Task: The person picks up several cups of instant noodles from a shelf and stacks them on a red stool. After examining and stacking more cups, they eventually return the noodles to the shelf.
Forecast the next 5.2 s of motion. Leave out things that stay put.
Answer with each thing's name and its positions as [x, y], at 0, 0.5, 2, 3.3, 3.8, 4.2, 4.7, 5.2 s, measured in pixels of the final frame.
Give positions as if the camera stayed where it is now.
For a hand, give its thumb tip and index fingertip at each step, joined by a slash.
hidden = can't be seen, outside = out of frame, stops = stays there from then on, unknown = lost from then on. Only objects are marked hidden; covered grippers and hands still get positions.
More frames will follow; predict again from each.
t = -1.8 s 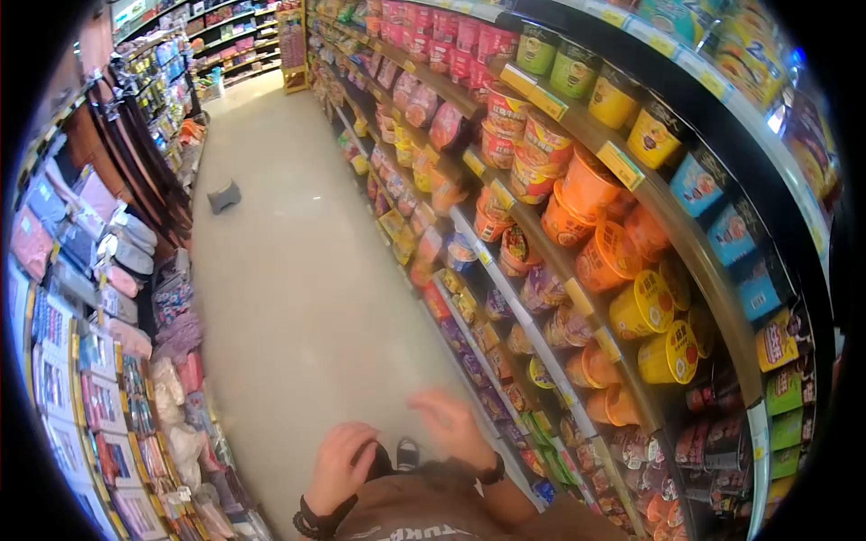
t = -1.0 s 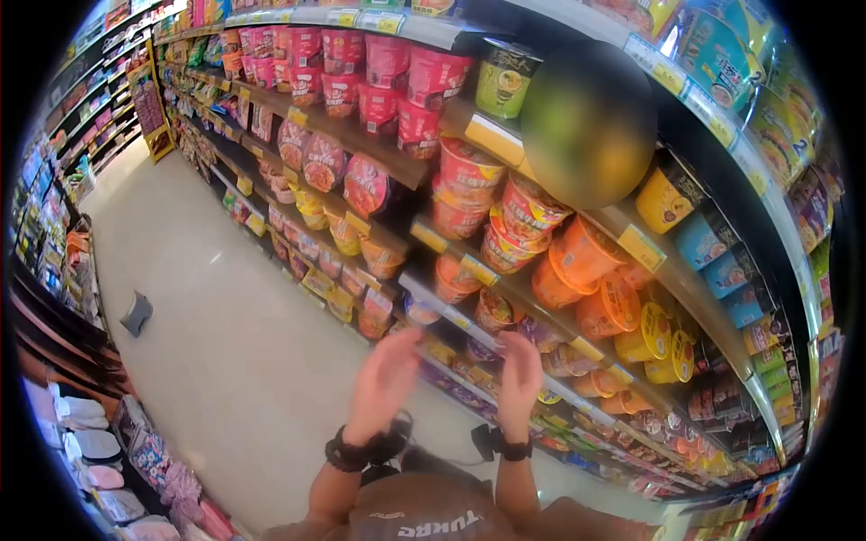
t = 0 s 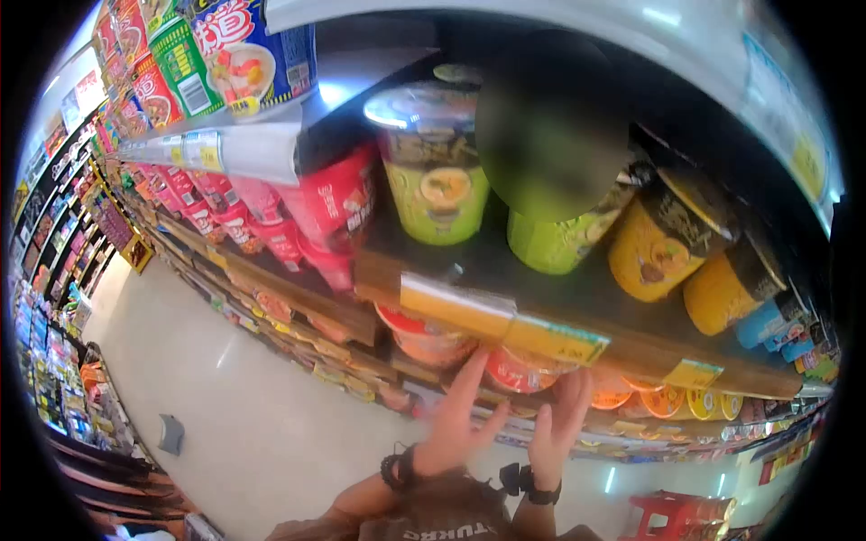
red instant noodle cup: [525, 369] hidden outside hidden hidden [730, 538] [746, 508] [736, 506]
left hand: [501, 406]/[482, 354] [496, 413]/[489, 350] outside unknown
right hand: [539, 408]/[583, 371] [509, 413]/[580, 389] outside unknown

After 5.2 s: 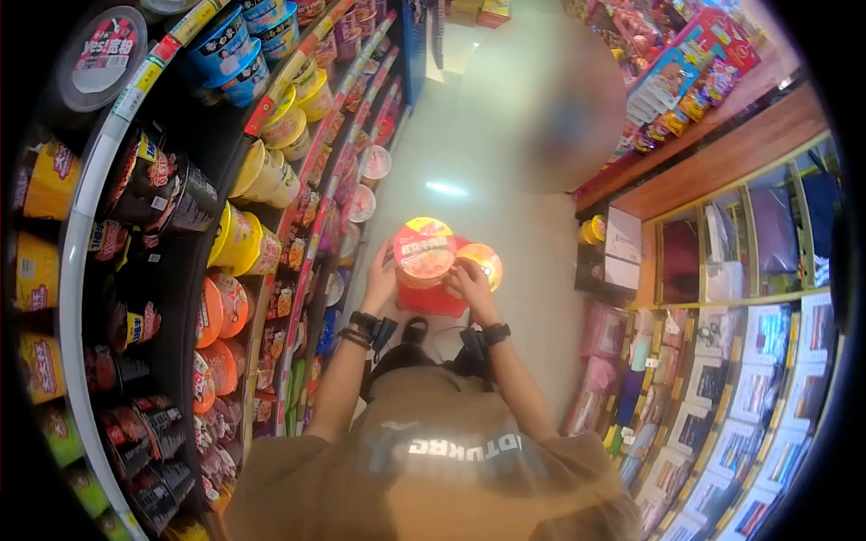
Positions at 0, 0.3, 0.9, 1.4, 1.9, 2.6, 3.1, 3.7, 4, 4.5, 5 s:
left hand: [394, 262]/[389, 238] [385, 310]/[382, 299] [467, 384]/[468, 375] [458, 518]/[440, 516] [408, 521]/[396, 524] outside outside outside outside outside outside
right hand: [457, 269]/[454, 263] [478, 270]/[471, 265] [464, 415]/[438, 398] [465, 525]/[442, 530] outside outside outside unknown

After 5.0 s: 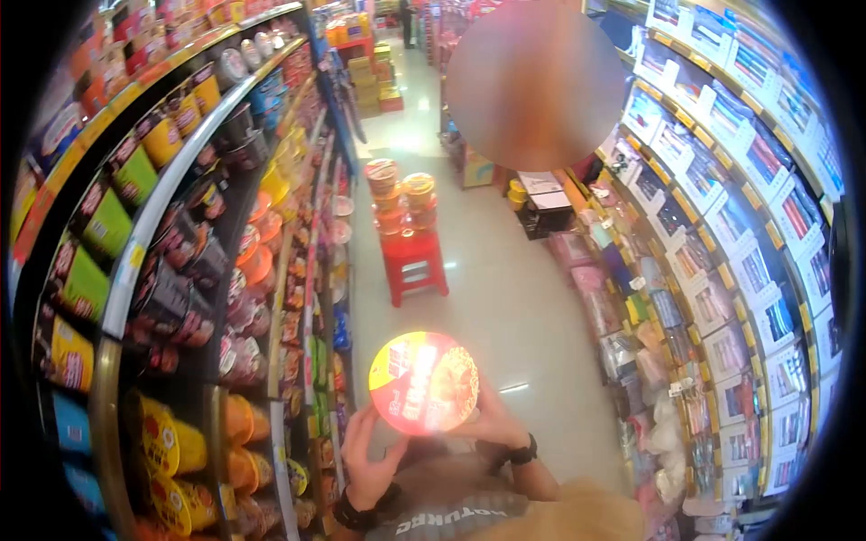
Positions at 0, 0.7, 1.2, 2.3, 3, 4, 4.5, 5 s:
red instant noodle cup: [424, 383] [423, 189] [434, 169] [417, 176] stops
left hand: [409, 436]/[381, 407] [405, 214]/[393, 195] [417, 174]/[409, 161] [418, 179]/[400, 173] [362, 294]/[354, 294] [422, 532]/outside outside unknown
right hand: [439, 430]/[452, 357] [421, 203]/[443, 164] [429, 174]/[450, 158] [420, 176]/[430, 165] [412, 223]/[413, 225] outside outside unknown

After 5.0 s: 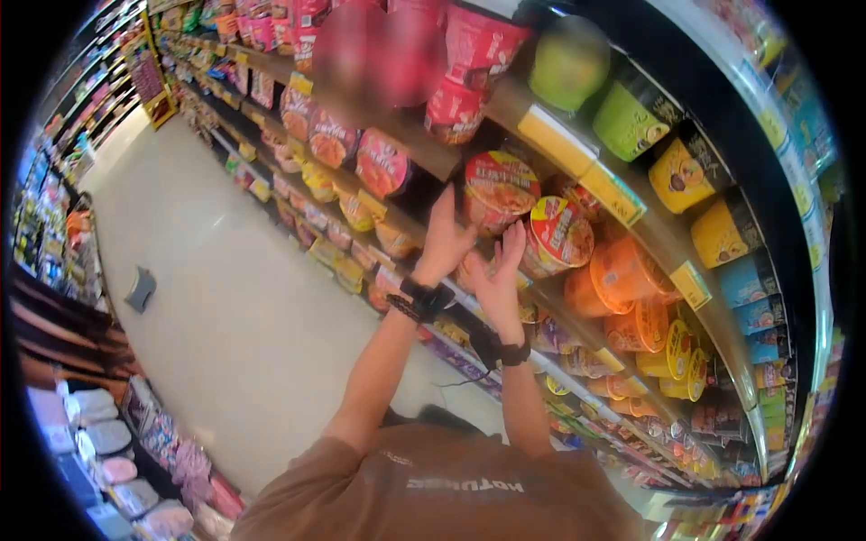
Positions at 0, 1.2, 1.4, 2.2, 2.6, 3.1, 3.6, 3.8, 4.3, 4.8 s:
red instant noodle cup: [498, 189] [560, 461] [557, 538] outside outside outside outside stops
left hand: [476, 224]/[452, 184] [505, 499]/[529, 502] outside outside outside outside/[660, 538] outside/[672, 535] outside/[676, 533] [670, 540]/[678, 533] [664, 535]/[673, 528]
right hand: [476, 258]/[521, 221] [567, 500]/[592, 476] outside outside outside outside outside outside stops

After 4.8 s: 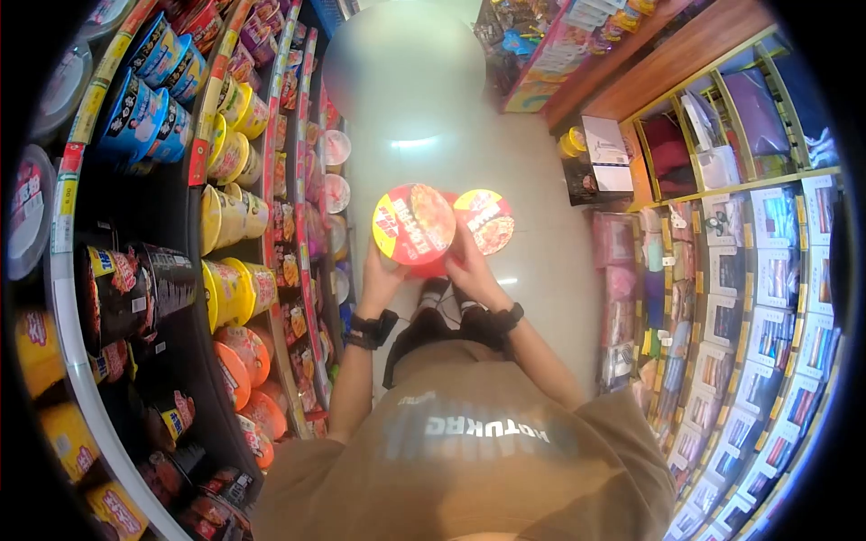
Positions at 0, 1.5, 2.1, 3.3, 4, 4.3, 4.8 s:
left hand: [417, 260]/[389, 223] [480, 515]/[471, 513] outside outside outside outside outside
right hand: [448, 260]/[455, 213] [476, 525]/[470, 523] outside outside outside outside outside

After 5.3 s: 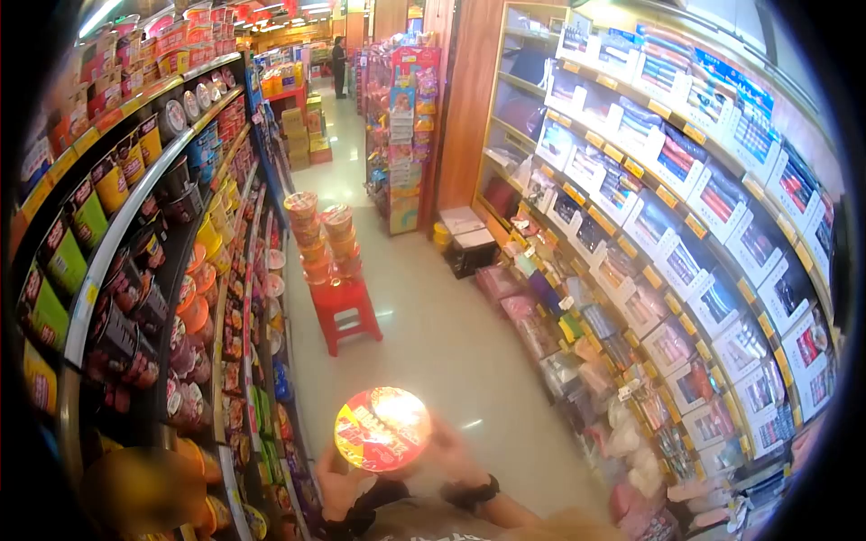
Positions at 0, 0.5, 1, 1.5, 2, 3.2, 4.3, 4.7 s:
red instant noodle cup: [383, 429] [358, 306] [370, 254] [353, 209] [341, 201] [334, 208] hidden hidden
left hand: [373, 462]/[350, 434] [338, 328]/[324, 305] [352, 264]/[342, 244] [353, 216]/[337, 204] [341, 202]/[326, 196] [344, 226]/[330, 226] [371, 441]/[359, 455] [375, 535]/outside
right hand: [416, 441]/[415, 410] [381, 315]/[382, 292] [388, 257]/[388, 244] [363, 210]/[368, 192] [345, 202]/[350, 186] [358, 218]/[357, 217] [362, 452]/[361, 458] outside

